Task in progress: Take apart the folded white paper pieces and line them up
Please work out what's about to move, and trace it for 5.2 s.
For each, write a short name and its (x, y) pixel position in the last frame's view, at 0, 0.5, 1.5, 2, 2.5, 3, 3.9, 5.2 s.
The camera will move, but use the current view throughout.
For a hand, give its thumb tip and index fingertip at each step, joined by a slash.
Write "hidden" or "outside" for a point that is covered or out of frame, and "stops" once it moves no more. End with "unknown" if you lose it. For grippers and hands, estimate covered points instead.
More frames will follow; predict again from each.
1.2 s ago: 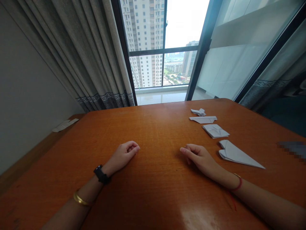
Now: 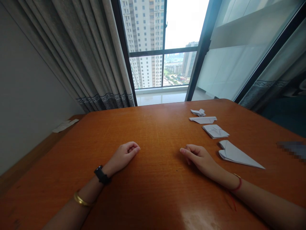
right hand: (181, 149)/(191, 161) (181, 149)/(191, 161) (181, 149)/(190, 161) (180, 149)/(191, 161) (180, 150)/(191, 162) (181, 150)/(190, 162) (178, 153)/(189, 163) (232, 146)/(235, 144)

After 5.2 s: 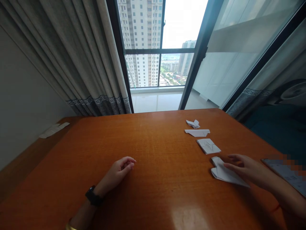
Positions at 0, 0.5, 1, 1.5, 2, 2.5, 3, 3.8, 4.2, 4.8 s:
heart-shaped folded white paper: (226, 173) (217, 171) (158, 171) (153, 164) (152, 164) (153, 165) (154, 167) (155, 173) (153, 163) hidden
square folded white paper: (208, 146) (208, 146) (208, 146) (172, 161) (170, 168) (170, 168) (170, 168) (170, 168) (170, 168) (166, 181)
long narrow folded white paper: (198, 133) (198, 133) (198, 133) (198, 133) (188, 145) (183, 174) (207, 186) (207, 186) (207, 186) hidden
small bird-shaped folded white paper: (193, 124) (193, 124) (193, 124) (193, 124) (182, 131) (170, 146) (167, 145) (169, 144) (165, 155) (165, 155)
left hand: (134, 164)/(136, 163) (133, 164)/(134, 164) (157, 182)/(160, 160) (150, 167)/(150, 150) (154, 182)/(158, 164) (154, 173)/(149, 153) (152, 170)/(155, 153) (165, 153)/(158, 141) (162, 177)/(155, 150) (160, 190)/(158, 149)
right hand: (224, 162)/(225, 158) (212, 166)/(217, 154) (184, 146)/(186, 136) (176, 155)/(179, 138) (182, 133)/(183, 133) (175, 150)/(173, 142) (167, 164)/(165, 155) (174, 151)/(176, 150) (179, 150)/(180, 139) (165, 164)/(169, 146)

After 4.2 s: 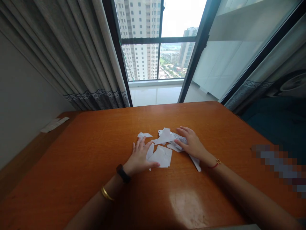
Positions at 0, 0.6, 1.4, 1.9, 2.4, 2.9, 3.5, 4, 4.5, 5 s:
heart-shaped folded white paper: (150, 153) hidden hidden (160, 130) (160, 130) (160, 130) (160, 130) (152, 127) (107, 125) (106, 125)
square folded white paper: (162, 157) (160, 167) (162, 156) (158, 156) (154, 156) (151, 156) (152, 149) stops
left hand: (159, 165)/(153, 142) (156, 176)/(155, 141) (150, 162)/(151, 146) (153, 177)/(152, 159) (159, 164)/(153, 141) (139, 161)/(142, 133) (127, 138)/(128, 128) (153, 131)/(156, 122) (112, 131)/(114, 122) (161, 156)/(153, 136)
right hand: (175, 141)/(176, 131) (161, 154)/(166, 138) (159, 144)/(154, 134) (163, 151)/(155, 146) (160, 160)/(157, 148) (156, 159)/(152, 145) (174, 144)/(172, 135) (182, 144)/(179, 139) (188, 143)/(186, 136) (186, 144)/(183, 137)

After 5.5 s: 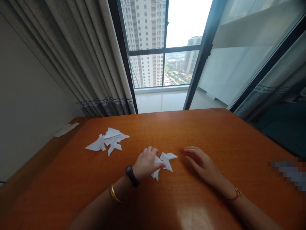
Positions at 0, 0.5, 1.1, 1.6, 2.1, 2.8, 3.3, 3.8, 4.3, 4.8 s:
square folded white paper: (155, 166) (155, 177) (161, 170) (164, 178) (111, 141) stops
small bird-shaped folded white paper: (167, 160) (166, 160) (169, 161) (170, 165) hidden hidden hidden hidden hidden hidden
left hand: (165, 166)/(159, 154) (160, 177)/(156, 165) (167, 167)/(163, 161) (169, 176)/(165, 166) (113, 135)/(107, 134) (161, 195)/(159, 194) unknown
right hand: (188, 158)/(184, 152) (174, 187)/(165, 169) (179, 176)/(173, 171) (184, 166)/(180, 167) (182, 168)/(178, 167) (160, 196)/(165, 197) unknown

